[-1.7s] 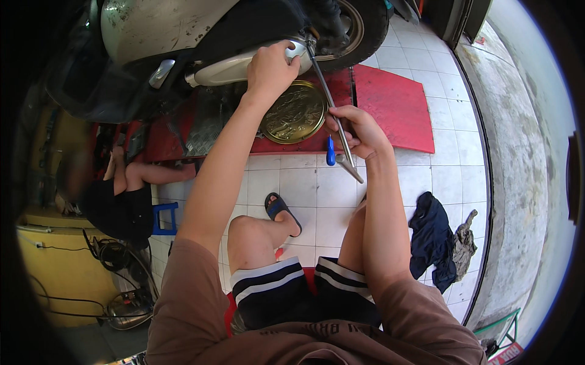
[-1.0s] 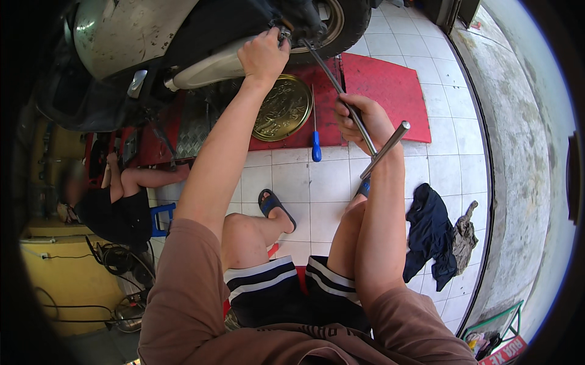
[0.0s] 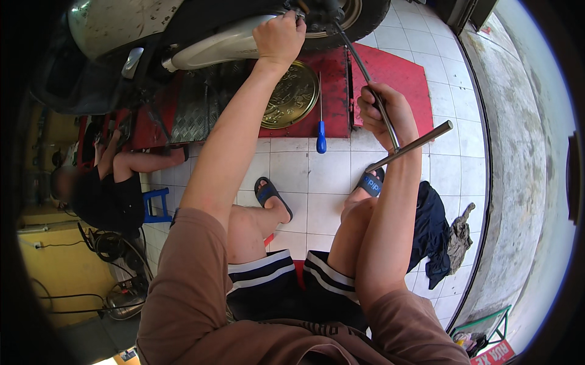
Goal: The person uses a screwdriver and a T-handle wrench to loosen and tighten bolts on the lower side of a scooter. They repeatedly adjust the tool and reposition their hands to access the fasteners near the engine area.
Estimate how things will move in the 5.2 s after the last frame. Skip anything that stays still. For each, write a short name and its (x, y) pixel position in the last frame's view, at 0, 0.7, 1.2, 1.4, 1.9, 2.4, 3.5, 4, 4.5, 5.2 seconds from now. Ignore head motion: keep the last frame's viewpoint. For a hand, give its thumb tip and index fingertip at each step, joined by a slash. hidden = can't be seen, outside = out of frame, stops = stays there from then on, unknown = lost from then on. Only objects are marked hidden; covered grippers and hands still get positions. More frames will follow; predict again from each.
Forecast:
steel T-handle wrench: (376, 97) (375, 98) (375, 99) (379, 99) (363, 114) (307, 111) (291, 111) (298, 127) (302, 137) (306, 121)
small metal bolt: (299, 16) (298, 17) (297, 18) (298, 32) (278, 113) (266, 130) (278, 123) (250, 123) hidden hidden
left hand: (302, 20)/(293, 19) (303, 19)/(292, 15) (301, 22)/(291, 19) (301, 36)/(296, 31) (279, 113)/(277, 97) (265, 134)/(260, 112) (276, 135)/(269, 113) (253, 128)/(250, 117) (257, 113)/(254, 106) (267, 120)/(263, 120)

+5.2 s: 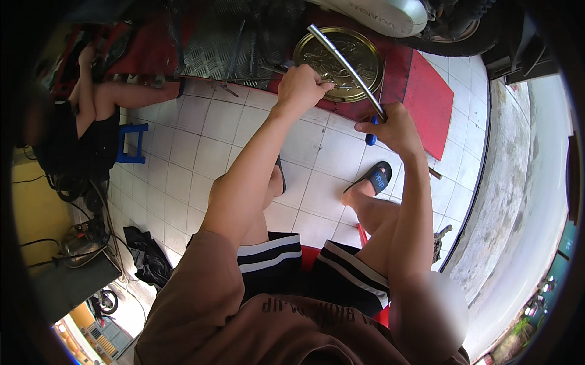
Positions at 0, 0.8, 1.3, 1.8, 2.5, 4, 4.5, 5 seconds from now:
steel T-handle wrench: (380, 113) (392, 84) (361, 73) (331, 56) (333, 58) (331, 69) (334, 61) (304, 49)
left hand: (323, 87)/(316, 85) (340, 152)/(357, 126) (341, 150)/(325, 156) (337, 117)/(326, 130) (337, 122)/(316, 134) (350, 118)/(322, 134) (351, 121)/(328, 135) (277, 82)/(309, 126)
right hand: (356, 127)/(372, 127) (369, 86)/(379, 109) (355, 59)/(353, 85) (331, 62)/(313, 61) (341, 63)/(331, 77) (350, 79)/(319, 80) (350, 83)/(327, 93) (305, 83)/(297, 90)

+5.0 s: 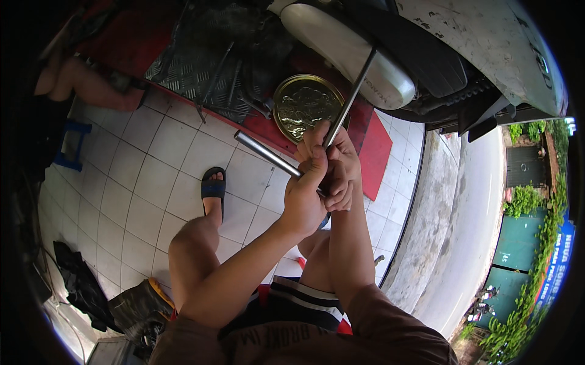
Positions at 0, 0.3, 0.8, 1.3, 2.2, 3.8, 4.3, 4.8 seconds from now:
steel T-handle wrench: (341, 119) (334, 119) (345, 125) (335, 124) (325, 126) (326, 124) (326, 130) (334, 133)
left hand: (311, 141)/(331, 186) (344, 220)/(323, 189) (344, 244)/(346, 190) (323, 215)/(304, 162) (276, 170)/(267, 133) (298, 202)/(298, 172) (330, 217)/(333, 177) (320, 189)/(274, 146)
right hand: (337, 150)/(315, 148) (337, 142)/(311, 144) (356, 142)/(325, 143) (346, 130)/(322, 130) (340, 116)/(320, 117) (329, 129)/(312, 126) (341, 113)/(329, 110) (353, 111)/(347, 111)

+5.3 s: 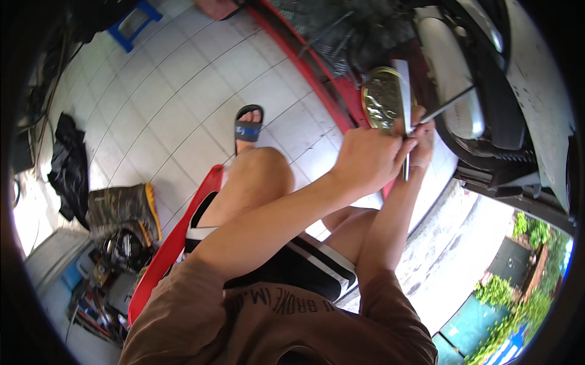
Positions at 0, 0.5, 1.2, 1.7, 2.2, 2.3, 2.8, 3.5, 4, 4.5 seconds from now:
steel T-handle wrench: (430, 117) (447, 118) (444, 124) (441, 127) (424, 133) (404, 141) (401, 164) (411, 170) (411, 168) (434, 156)
small metal bolt: hidden hidden hidden hidden hidden hidden hidden (456, 61) (372, 106) hidden
left hand: (409, 149)/(398, 149) (417, 183)/(419, 136) (416, 188)/(413, 141) (412, 200)/(420, 148) (388, 135)/(393, 109) (383, 122)/(388, 117) (457, 82)/(457, 73) (467, 66)/(463, 65) (377, 105)/(372, 104) (403, 187)/(384, 182)
right hand: (431, 126)/(416, 121) (445, 133)/(426, 128) (451, 134)/(433, 128) (451, 131)/(434, 127) (419, 142)/(405, 142) (388, 154)/(380, 153) (376, 175)/(377, 175) (398, 166)/(394, 184) (398, 166)/(398, 187) (434, 146)/(418, 169)

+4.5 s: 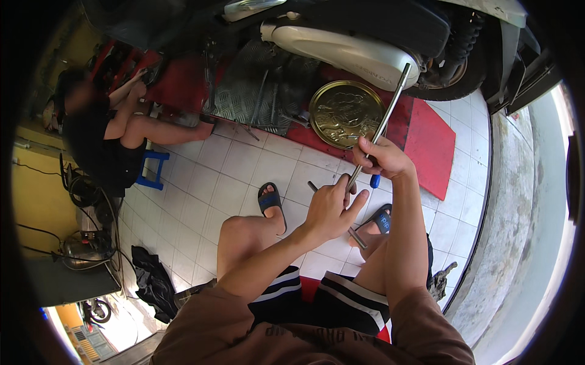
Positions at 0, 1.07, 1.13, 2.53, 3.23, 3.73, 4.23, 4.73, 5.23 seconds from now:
steel T-handle wrench: (377, 137) (310, 104) (308, 104) (284, 92) (266, 97) (247, 98) (245, 90) (251, 88) (261, 98)
left hand: (365, 190)/(351, 195) (334, 171)/(318, 151) (329, 168)/(312, 152) (276, 124)/(263, 142) (224, 105)/(244, 125) (218, 91)/(214, 90) (228, 120)/(222, 111) (255, 156)/(248, 127) (252, 152)/(244, 123)
right hand: (359, 132)/(369, 162) (323, 74)/(304, 77) (321, 78)/(303, 79) (335, 95)/(321, 100) (309, 106)/(294, 112) (245, 123)/(234, 119) (248, 116)/(236, 113) (254, 110)/(256, 112) (269, 107)/(265, 109)

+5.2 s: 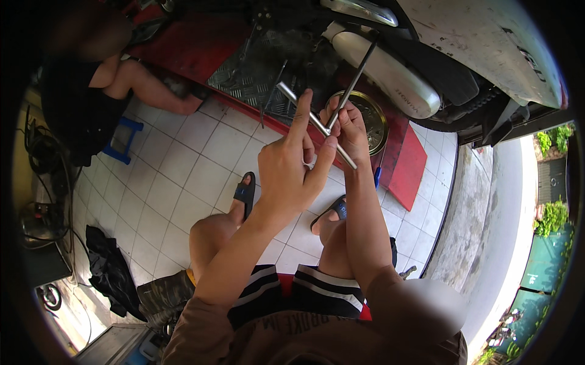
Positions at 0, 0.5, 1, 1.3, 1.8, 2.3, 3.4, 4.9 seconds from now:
left hand: (340, 146)/(322, 114) (342, 154)/(335, 151) (339, 184)/(331, 143) (324, 170)/(313, 132) (331, 176)/(326, 138) (318, 163)/(301, 126) (302, 150)/(288, 116) (326, 171)/(319, 133)
right hand: (345, 107)/(332, 106) (337, 127)/(322, 128) (341, 122)/(328, 126) (338, 115)/(327, 120) (334, 113)/(320, 115) (335, 108)/(323, 108) (359, 98)/(347, 118) (341, 98)/(322, 102)

